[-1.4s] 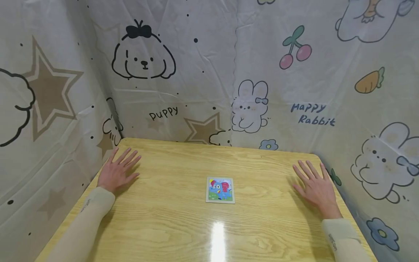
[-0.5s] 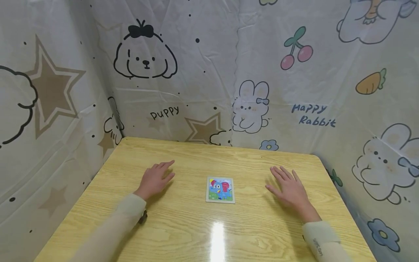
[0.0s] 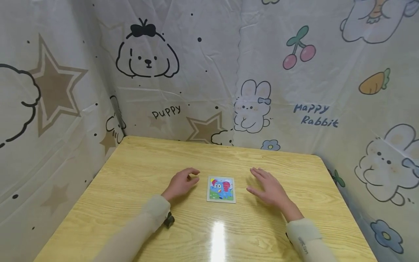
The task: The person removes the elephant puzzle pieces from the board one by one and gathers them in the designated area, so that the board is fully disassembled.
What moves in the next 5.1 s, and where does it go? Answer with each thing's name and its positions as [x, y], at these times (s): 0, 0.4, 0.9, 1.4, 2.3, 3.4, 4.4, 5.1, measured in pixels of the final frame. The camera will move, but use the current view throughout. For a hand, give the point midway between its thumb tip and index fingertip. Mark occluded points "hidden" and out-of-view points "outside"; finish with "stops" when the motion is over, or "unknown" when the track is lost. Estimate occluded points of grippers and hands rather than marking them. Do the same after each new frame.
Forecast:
left hand: [199, 174] [209, 176] [211, 179] stops
right hand: [248, 177] [236, 181] [229, 185] [228, 187] [228, 188] unknown

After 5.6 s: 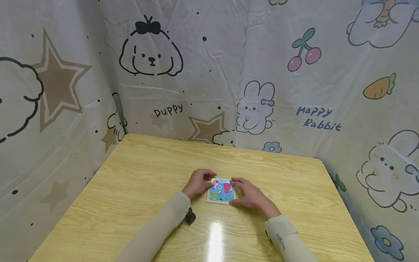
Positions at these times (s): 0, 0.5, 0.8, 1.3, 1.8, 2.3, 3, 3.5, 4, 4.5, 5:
yellow and red puzzle piece: [214, 181] [214, 183] [214, 182] [214, 180] [208, 176] [201, 171] [195, 169] stops
left hand: [215, 178] [215, 180] [215, 180] [215, 178] [210, 174] [203, 168] [197, 166] [197, 168] [197, 168] [207, 175] [214, 184]

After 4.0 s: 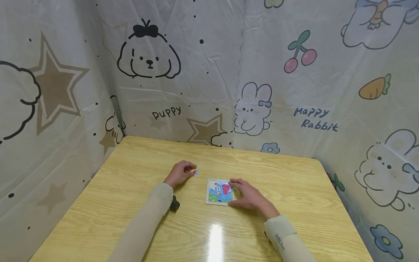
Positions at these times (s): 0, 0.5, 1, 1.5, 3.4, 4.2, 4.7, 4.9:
blue puzzle piece: [213, 191] [213, 191] [213, 191] [213, 191] [213, 190] [208, 185] [198, 178] [194, 174]
left hand: [195, 169] [206, 176] [213, 186] [213, 187] [214, 187] [207, 183] [199, 176] [195, 172]

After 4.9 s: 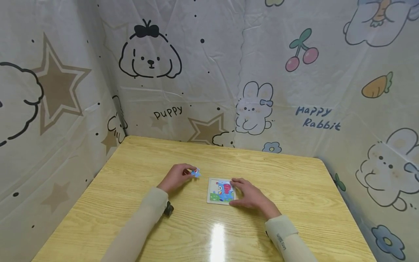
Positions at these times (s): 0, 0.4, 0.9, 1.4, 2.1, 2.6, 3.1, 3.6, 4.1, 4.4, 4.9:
blue puzzle piece: [195, 174] [187, 169] [184, 168] stops
left hand: [196, 172] [187, 167] [183, 166] [183, 167] [183, 167] [183, 168] [198, 178] [214, 193] stops

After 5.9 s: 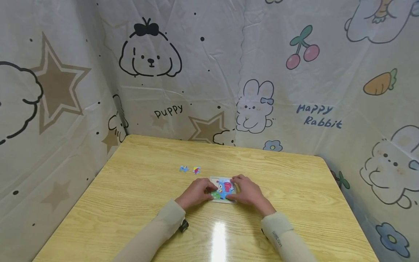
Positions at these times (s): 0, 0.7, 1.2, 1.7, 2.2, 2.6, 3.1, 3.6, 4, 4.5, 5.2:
green puzzle piece: [215, 195] [213, 192] [201, 184] [184, 173] [174, 168] [171, 167] stops
left hand: [216, 192] [213, 189] [202, 182] [185, 172] [175, 166] [172, 165] [170, 165] [172, 162] [197, 171] [220, 181] [223, 180]

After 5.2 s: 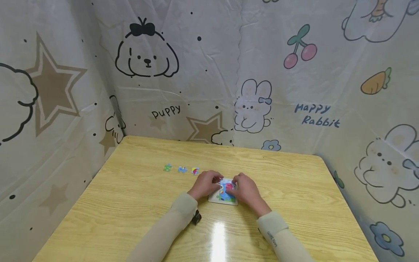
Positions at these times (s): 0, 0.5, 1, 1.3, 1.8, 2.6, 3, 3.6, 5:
light blue and pink puzzle piece: [224, 183] [224, 182] [224, 182] [222, 180] [213, 180] [193, 180] [192, 182] stops
left hand: [221, 181] [222, 182] [222, 180] [220, 179] [211, 178] [192, 179] [190, 180] [191, 181] [222, 188]

